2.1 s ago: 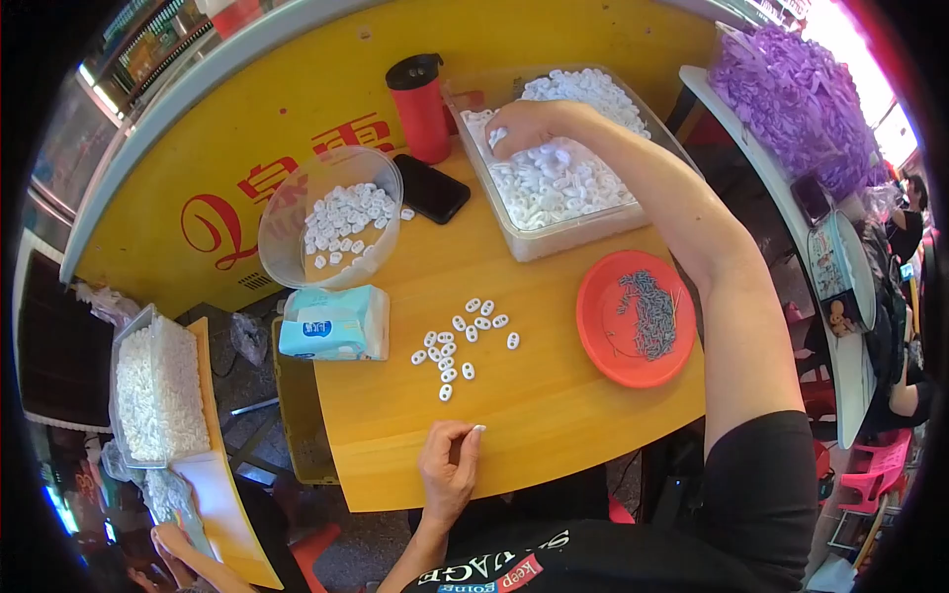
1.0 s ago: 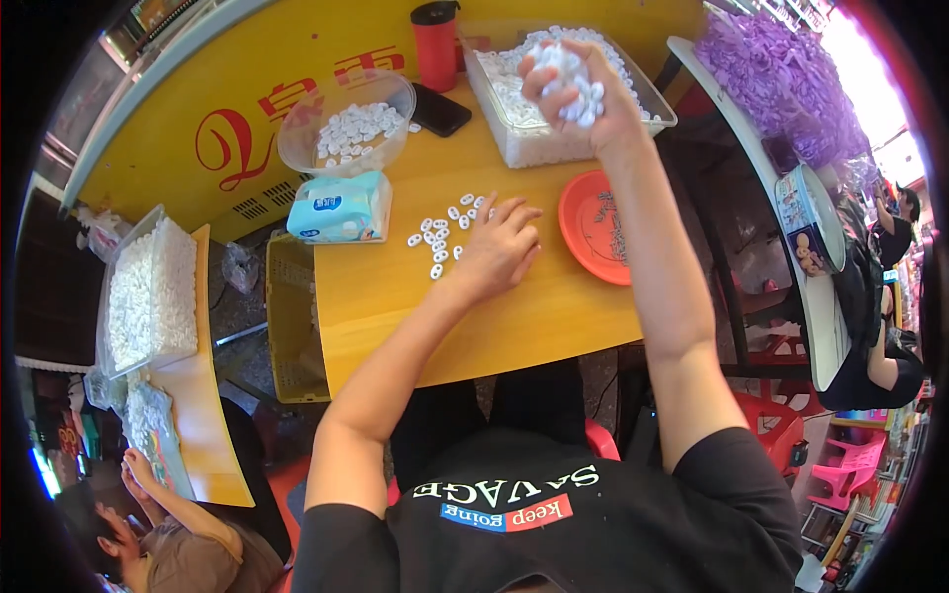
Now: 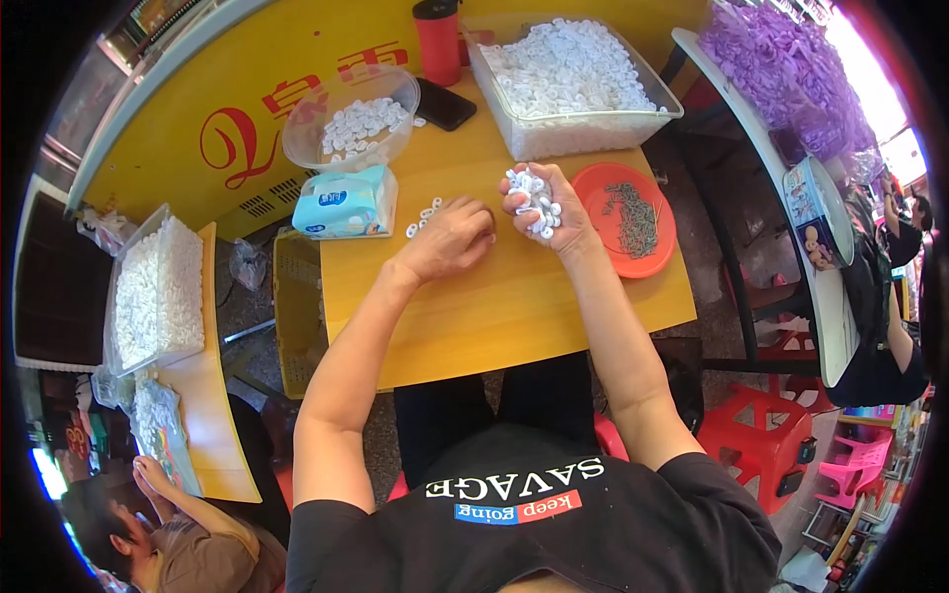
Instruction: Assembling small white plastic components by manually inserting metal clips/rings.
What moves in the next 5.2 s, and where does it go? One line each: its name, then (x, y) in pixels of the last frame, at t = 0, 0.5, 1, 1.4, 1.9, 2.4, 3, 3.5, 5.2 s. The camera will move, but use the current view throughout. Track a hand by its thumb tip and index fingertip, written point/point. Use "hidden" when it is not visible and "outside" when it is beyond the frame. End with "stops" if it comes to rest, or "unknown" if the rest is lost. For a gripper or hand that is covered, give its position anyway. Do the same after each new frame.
handful of white oval plastic pieces: (532, 203) (502, 198) (504, 197) (495, 218) stops
small white plastic insert: hidden (480, 236) (477, 232) (451, 217) (439, 207) (426, 203) (434, 205) stops
left hand: (486, 241)/(484, 233) (475, 239)/(470, 233) (471, 237)/(469, 232) (451, 223)/(449, 221) (438, 214)/(434, 212) (422, 205)/(423, 205) (432, 209)/(432, 211) stops
right hand: (536, 162)/(521, 168) (498, 200)/(502, 188) (501, 203)/(503, 190) (499, 198)/(505, 191) (515, 188)/(503, 179) (552, 175)/(533, 168) (493, 202)/(492, 198) (482, 197)/(481, 192) (500, 179)/(505, 173)

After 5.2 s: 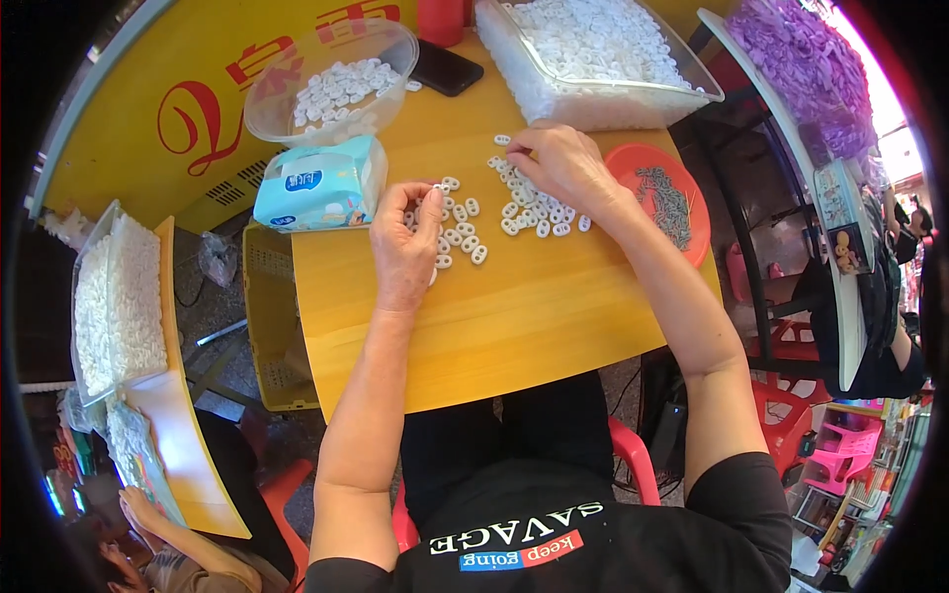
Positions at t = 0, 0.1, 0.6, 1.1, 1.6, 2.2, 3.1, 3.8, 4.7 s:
small white plastic insert: (439, 188) (437, 190) (437, 189) (484, 221) (549, 298) (542, 309) (541, 300) (537, 307) (531, 305)
small metal spring clip: hidden hidden hidden hidden hidden hidden (564, 281) (543, 303) (534, 304)
left hand: (437, 191)/(436, 194) (435, 193)/(435, 196) (434, 194)/(432, 197) (481, 235)/(477, 230) (537, 300)/(538, 290) (535, 312)/(535, 304) (537, 307)/(534, 295) (532, 314)/(529, 305) (531, 316)/(523, 308)
right hand: (513, 156)/(517, 150) (499, 158)/(505, 151) (484, 160)/(488, 154) (499, 227)/(497, 222) (581, 293)/(586, 287) (642, 235)/(636, 233) (589, 270)/(574, 260) (560, 289)/(546, 293) (546, 296)/(542, 297)

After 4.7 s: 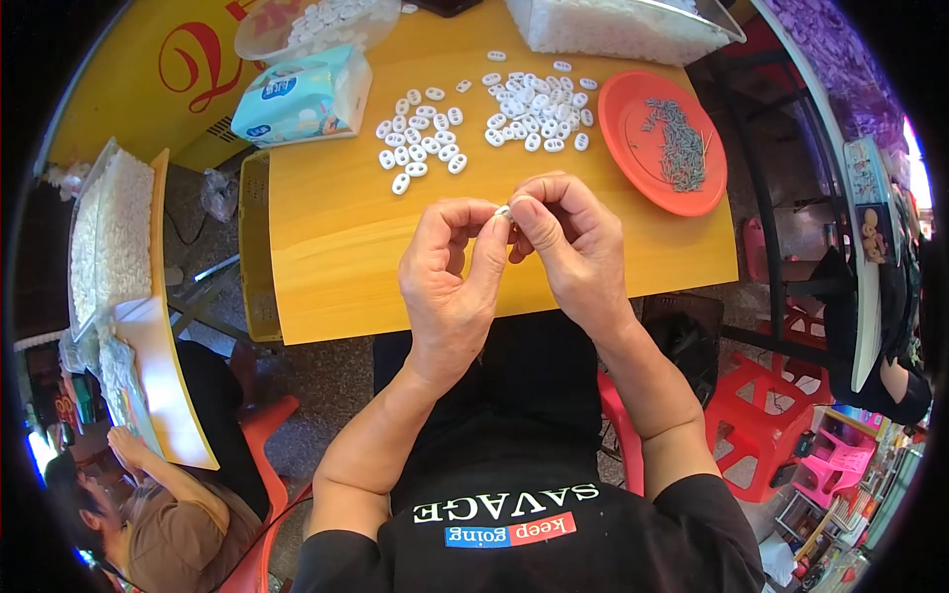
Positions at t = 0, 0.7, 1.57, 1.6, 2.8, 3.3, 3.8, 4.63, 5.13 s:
small white plastic insert: (504, 212) (506, 189) (518, 217) (518, 217) (508, 219) (486, 217) hidden hidden hidden
small metal spring clip: (509, 212) (515, 189) (526, 220) (526, 220) (513, 218) (495, 213) hidden hidden hidden
left hand: (503, 224)/(495, 216) (503, 197)/(502, 191) (517, 225)/(509, 221) (517, 227)/(510, 222) (507, 226)/(504, 221) (480, 221)/(480, 217) unknown
right hand: (522, 202)/(519, 206) (534, 186)/(530, 171) (534, 211)/(537, 190) (534, 212)/(538, 193) (524, 216)/(524, 186) (514, 137)/(511, 131) (497, 158)/(489, 148) (511, 152)/(511, 136) (509, 152)/(506, 136)

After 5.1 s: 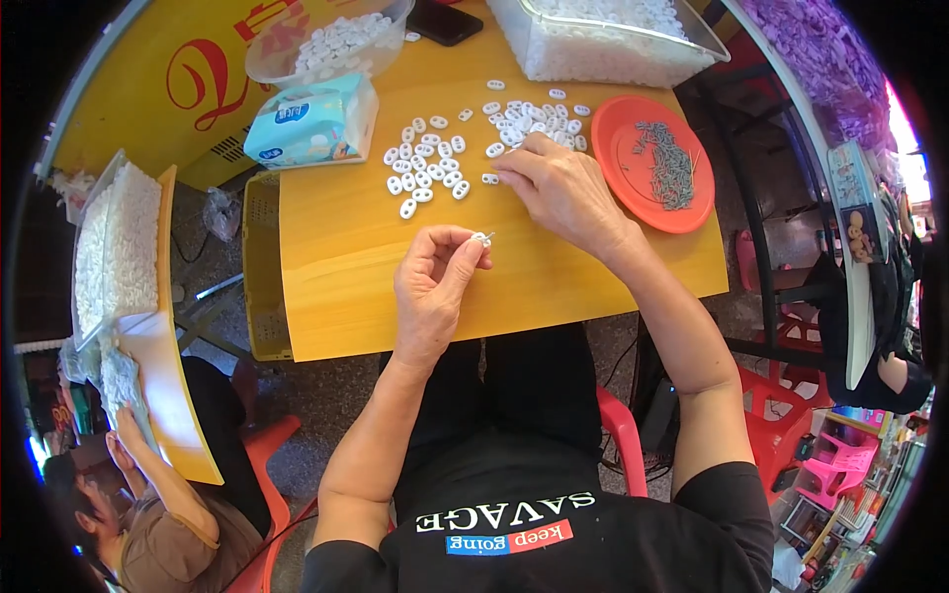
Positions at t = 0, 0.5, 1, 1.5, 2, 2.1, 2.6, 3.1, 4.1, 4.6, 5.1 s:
white oval two-hole plastic shell: hidden (513, 195) (509, 208) (507, 210) (507, 214) (506, 214) (507, 213) (507, 215) hidden hidden (515, 227)
right hand: (509, 178)/(506, 163) (520, 202)/(515, 192) (536, 205)/(535, 195) (514, 214)/(509, 206) (525, 209)/(502, 194) (524, 212)/(500, 195) (519, 215)/(505, 195) (518, 215)/(503, 201) (512, 237)/(520, 231) (514, 239)/(511, 243) (528, 221)/(524, 207)

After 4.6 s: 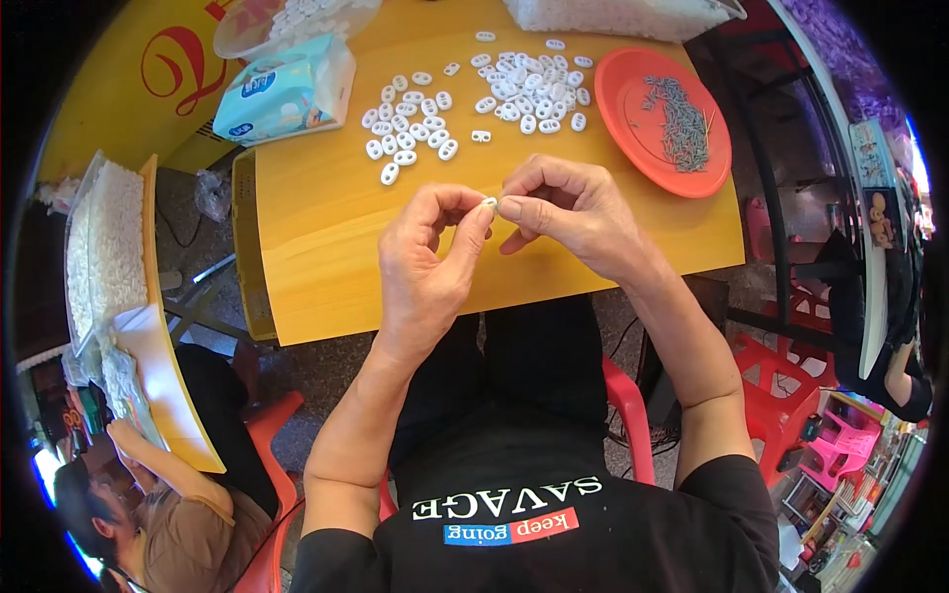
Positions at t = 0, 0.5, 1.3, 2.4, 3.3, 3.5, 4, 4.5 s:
small white plastic insert: (489, 203) (454, 208) (474, 197) (472, 210) (466, 262) (456, 254) hidden hidden
small metal spring clip: (495, 203) (464, 203) (480, 194) hidden hidden hidden hidden hidden
white oval two-hole plastic shell: hidden (510, 190) (495, 186) (482, 206) (468, 258) (457, 252) hidden hidden
left hand: (487, 211)/(480, 206) (449, 212)/(448, 206) (472, 198)/(471, 195) (465, 219)/(467, 207) (464, 274)/(503, 250) (445, 263)/(493, 250) (231, 225)/(215, 208) unknown
right hand: (506, 204)/(504, 208) (523, 183)/(518, 167) (512, 183)/(499, 174) (499, 201)/(484, 182) (482, 261)/(475, 160) (475, 259)/(466, 173) (489, 135)/(490, 128) (490, 154)/(499, 151)

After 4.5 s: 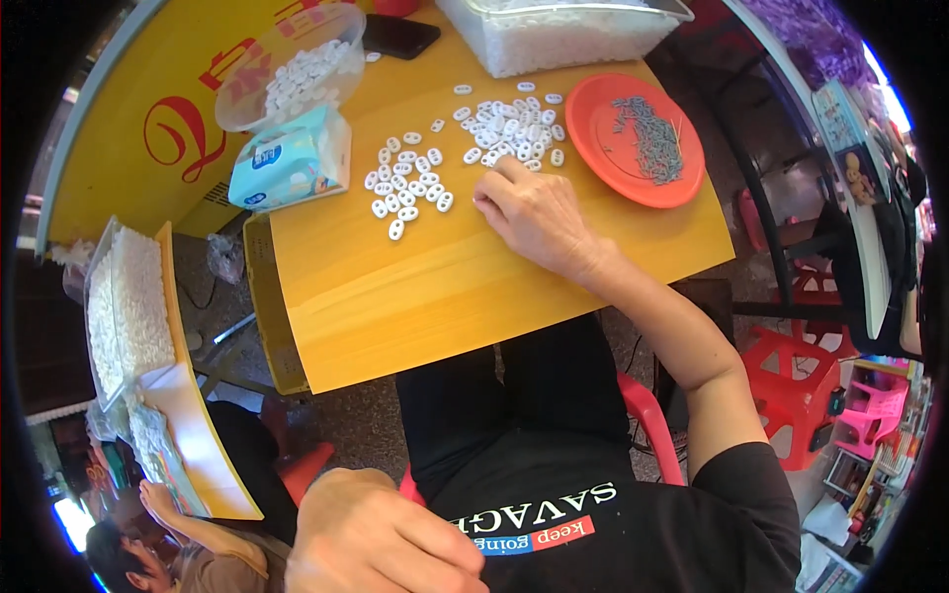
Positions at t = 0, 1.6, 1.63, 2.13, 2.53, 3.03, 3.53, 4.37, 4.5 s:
small white plastic insert: (477, 200) hidden hidden hidden (506, 200) (499, 208) (496, 221) (512, 232) (512, 232)
right hand: (486, 198)/(493, 194) (483, 203)/(491, 201) (483, 204)/(490, 201) (500, 214)/(503, 204) (508, 193)/(501, 178) (509, 208)/(501, 176) (600, 127)/(603, 116) (625, 139)/(629, 136) (638, 130)/(642, 128)

